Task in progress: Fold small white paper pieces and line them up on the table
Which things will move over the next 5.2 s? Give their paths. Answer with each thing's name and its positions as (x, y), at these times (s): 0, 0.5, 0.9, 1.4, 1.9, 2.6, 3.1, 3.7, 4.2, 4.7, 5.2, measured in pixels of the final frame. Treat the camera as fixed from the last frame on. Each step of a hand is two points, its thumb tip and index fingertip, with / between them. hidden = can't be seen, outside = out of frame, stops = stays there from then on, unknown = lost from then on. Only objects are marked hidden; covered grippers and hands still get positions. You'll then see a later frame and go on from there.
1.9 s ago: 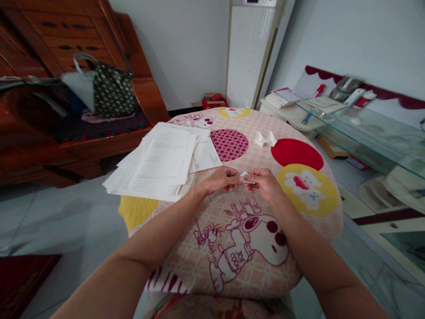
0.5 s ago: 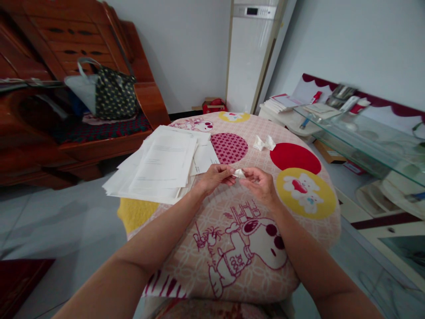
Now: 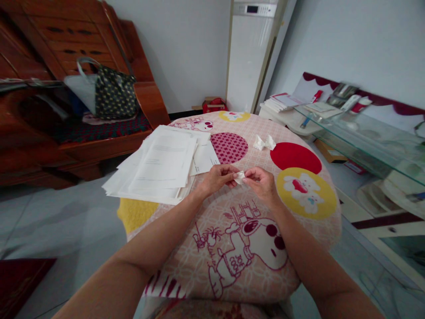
small white folded paper boat: (240, 177) (240, 182) (238, 186) (237, 186) (235, 188) (237, 180) stops
left hand: (240, 175)/(239, 175) (238, 181)/(236, 177) (234, 184)/(239, 182) (235, 182)/(236, 183) (232, 182)/(235, 184) (228, 176)/(230, 178) (222, 179)/(223, 180) (226, 184)/(230, 174) (238, 180)/(240, 176) (235, 183)/(240, 177) (233, 184)/(237, 177)
right hand: (243, 179)/(245, 177) (244, 181)/(245, 181) (243, 184)/(243, 186) (241, 185)/(240, 186) (237, 183)/(240, 189) (246, 180)/(244, 184) (252, 180)/(251, 183) (249, 183)/(247, 177) (249, 182)/(244, 181) (244, 181)/(240, 181) (242, 182)/(241, 179)

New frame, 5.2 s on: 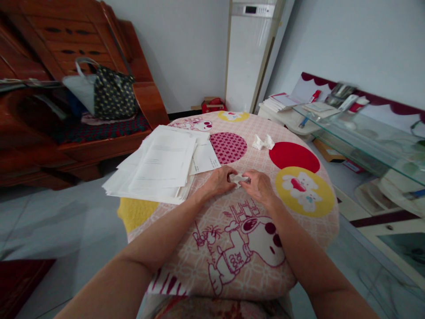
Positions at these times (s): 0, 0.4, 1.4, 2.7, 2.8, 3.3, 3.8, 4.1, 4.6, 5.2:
small white folded paper boat: (238, 179) (237, 178) (235, 180) (283, 142) stops
small white paper sheet: (205, 157) (205, 157) (205, 157) (205, 157) (205, 157) (205, 157) (206, 153) (211, 155) (231, 169) (234, 177)
left hand: (232, 184)/(236, 176) (234, 182)/(237, 175) (226, 176)/(232, 168) (227, 175)/(231, 171) (228, 176)/(231, 174) (229, 177)/(231, 178) (210, 168)/(215, 166) (217, 168)/(218, 172) (225, 182)/(226, 182) (221, 176)/(216, 181)
right hand: (241, 181)/(240, 178) (239, 182)/(240, 179) (236, 184)/(240, 183) (288, 147)/(284, 148) (288, 147)/(282, 149) (277, 145)/(277, 141) (242, 177)/(242, 182) (243, 177)/(240, 171) (246, 180)/(248, 185) (247, 177)/(246, 168)

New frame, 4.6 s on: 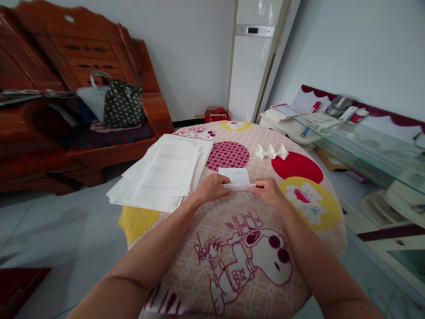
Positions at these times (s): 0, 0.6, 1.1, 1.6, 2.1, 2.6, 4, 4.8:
small white paper sheet: (235, 179) (238, 187) (237, 187) (237, 187) (237, 186) (240, 186) (249, 186) (251, 187)
left hand: (228, 191)/(229, 191) (224, 185)/(219, 191) (223, 184)/(220, 190) (223, 185)/(220, 191) (223, 184)/(220, 190) (225, 186)/(237, 184) unknown
right hand: (250, 189)/(251, 195) (250, 187)/(249, 177) (249, 187)/(247, 185) (249, 186)/(247, 184) (249, 186)/(247, 185) (249, 186)/(247, 185) (233, 200)/(228, 197) (234, 203)/(236, 201)

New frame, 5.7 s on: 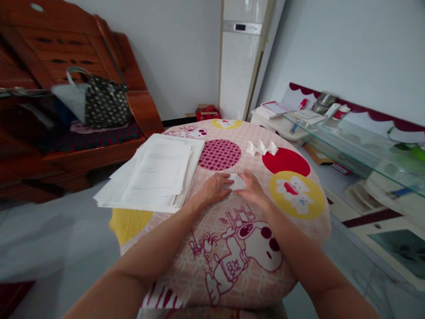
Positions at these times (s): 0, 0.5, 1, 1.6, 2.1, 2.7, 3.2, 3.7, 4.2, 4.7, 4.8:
small white paper sheet: (236, 182) (237, 184) (235, 184) (230, 184) (229, 184) (227, 178) (232, 179) (232, 185) stops
left hand: (228, 190)/(233, 182) (229, 192)/(232, 182) (226, 193)/(231, 180) (208, 187)/(225, 175) (220, 179)/(224, 170) (218, 171)/(221, 168) (227, 189)/(236, 185) (227, 189)/(224, 194) (220, 183)/(221, 172) stops
right hand: (234, 192)/(236, 175) (249, 186)/(246, 172) (239, 191)/(240, 173) (240, 192)/(241, 173) (240, 191)/(241, 172) (235, 184)/(229, 183) (242, 187)/(235, 185) (241, 191)/(242, 195) (240, 188)/(240, 176) (240, 188)/(238, 185) (240, 188)/(238, 185)

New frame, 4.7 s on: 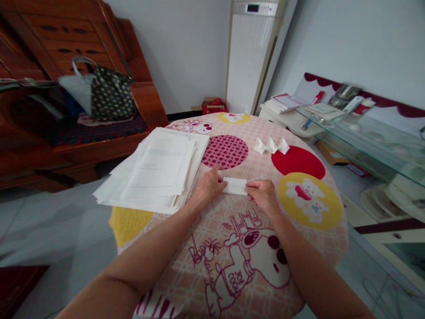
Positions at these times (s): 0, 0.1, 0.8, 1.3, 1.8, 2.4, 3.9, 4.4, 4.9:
left hand: (223, 182)/(223, 169) (223, 182)/(223, 170) (224, 182)/(223, 170) (224, 182)/(224, 172) (226, 183)/(236, 184) (233, 190)/(239, 183) (232, 191)/(239, 183) (231, 191)/(239, 183) (220, 189)/(236, 184)

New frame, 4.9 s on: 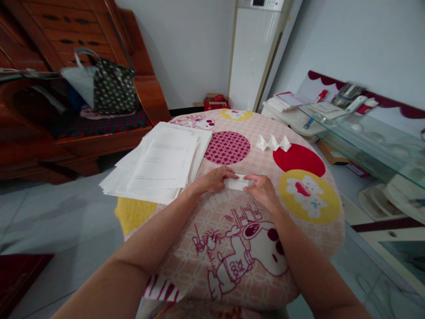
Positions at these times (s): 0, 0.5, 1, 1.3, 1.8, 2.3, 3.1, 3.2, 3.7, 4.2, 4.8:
left hand: (221, 184)/(238, 180) (222, 177)/(235, 173) (232, 183)/(238, 167) (228, 182)/(238, 171) (227, 181)/(231, 185) (228, 188)/(238, 189) (222, 189)/(233, 195) (222, 189)/(233, 194) (225, 190)/(231, 194) (234, 182)/(232, 183) (232, 181)/(231, 181)
right hand: (245, 188)/(243, 179) (253, 187)/(247, 175) (252, 184)/(246, 176) (250, 184)/(244, 183) (251, 178)/(250, 179) (253, 180)/(253, 184) (242, 191)/(238, 192) (242, 192)/(238, 193) (242, 195)/(240, 195) stops

